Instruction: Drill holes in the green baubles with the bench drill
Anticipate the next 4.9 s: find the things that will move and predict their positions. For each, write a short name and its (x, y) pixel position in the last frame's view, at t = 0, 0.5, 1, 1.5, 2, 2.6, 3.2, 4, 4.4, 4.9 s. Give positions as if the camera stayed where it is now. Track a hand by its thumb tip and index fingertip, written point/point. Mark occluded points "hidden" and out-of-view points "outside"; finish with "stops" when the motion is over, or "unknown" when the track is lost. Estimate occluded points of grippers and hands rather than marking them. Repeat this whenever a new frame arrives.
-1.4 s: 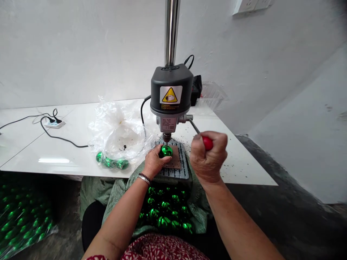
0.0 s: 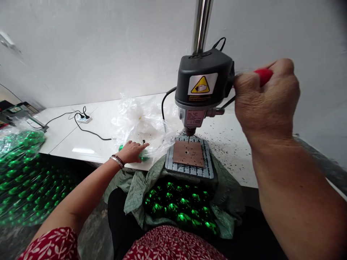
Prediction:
drill feed lever with red knob: (261, 77) (261, 79) (263, 77) (260, 77) (261, 76) (261, 76) (263, 100) (243, 137) (261, 90) (262, 91)
shiny green bauble: (143, 155) (144, 139) (144, 138) (182, 157) (183, 146) (189, 147) (189, 148) (188, 148) (187, 150) hidden
left hand: (139, 159)/(147, 143) (142, 153)/(145, 145) (144, 141)/(146, 134) (185, 165)/(182, 153) (186, 147)/(184, 144) (192, 153)/(186, 140) (193, 154)/(186, 141) (193, 155)/(186, 141) (193, 156)/(189, 146) (147, 143)/(150, 138)
right hand: (245, 75)/(247, 80) (247, 75)/(246, 79) (242, 75)/(254, 79) (236, 78)/(256, 79) (237, 72)/(260, 76) (237, 72)/(261, 77) (245, 95)/(259, 101) (230, 132)/(231, 134) (241, 90)/(249, 95) (240, 88)/(242, 89)

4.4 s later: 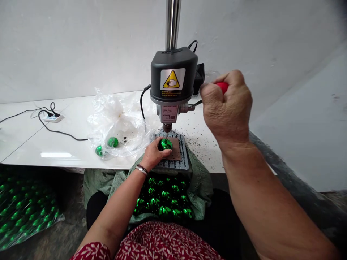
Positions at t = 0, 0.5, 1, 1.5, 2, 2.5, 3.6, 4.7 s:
drill feed lever with red knob: (220, 88) (221, 89) (221, 93) (218, 97) (217, 90) (218, 87) (217, 61) (223, 92)
shiny green bauble: (113, 142) (113, 142) (113, 137) (114, 131) (157, 150) (161, 141) (163, 139) (166, 143)
left hand: (171, 151)/(167, 141) (126, 141)/(130, 136) (113, 144)/(116, 137) (120, 138)/(116, 127) (158, 150)/(157, 144) (164, 145)/(160, 136) (165, 139)/(163, 136) (171, 148)/(167, 138)
right hand: (206, 87)/(211, 93) (205, 86)/(207, 87) (204, 91)/(211, 91) (205, 93)/(211, 94) (202, 85)/(210, 90) (204, 84)/(215, 86) (205, 57)/(218, 64) (210, 90)/(220, 93)

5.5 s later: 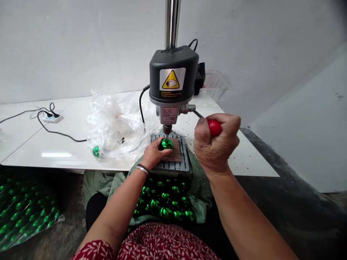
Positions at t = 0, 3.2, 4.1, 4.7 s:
drill feed lever with red knob: (214, 127) hidden (218, 69) (219, 68)
shiny green bauble: (97, 151) (116, 144) (158, 142) (165, 143)
left hand: (170, 150)/(166, 139) (112, 146)/(118, 141) (161, 143)/(156, 136) (168, 149)/(163, 137)

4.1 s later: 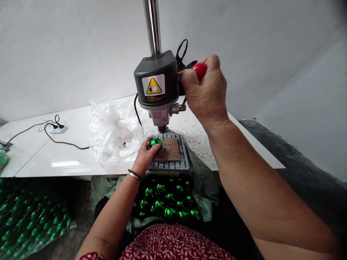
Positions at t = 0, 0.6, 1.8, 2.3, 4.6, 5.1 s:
drill feed lever with red knob: (198, 71) (199, 71) (203, 114) (200, 126) (193, 69) (193, 69)
shiny green bauble: (156, 144) (163, 144) (165, 146) (165, 145) (165, 161) (167, 168)
left hand: (159, 145)/(154, 138) (167, 150)/(162, 138) (170, 149)/(163, 140) (170, 150)/(164, 141) (170, 167)/(161, 156) (168, 172)/(160, 160)
right hand: (185, 71)/(195, 73) (186, 70)/(199, 71) (191, 108)/(196, 111) (190, 119)/(193, 120) (170, 84)/(169, 72) (174, 89)/(177, 72)

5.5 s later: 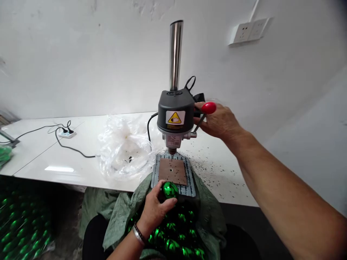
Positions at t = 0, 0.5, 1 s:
shiny green bauble: (169, 191) (152, 192) hidden
left hand: (173, 200)/(168, 184) (153, 202)/(150, 183) (150, 217)/(147, 200)
right hand: (187, 118)/(191, 106) (207, 192)/(204, 187) (209, 237)/(210, 232)

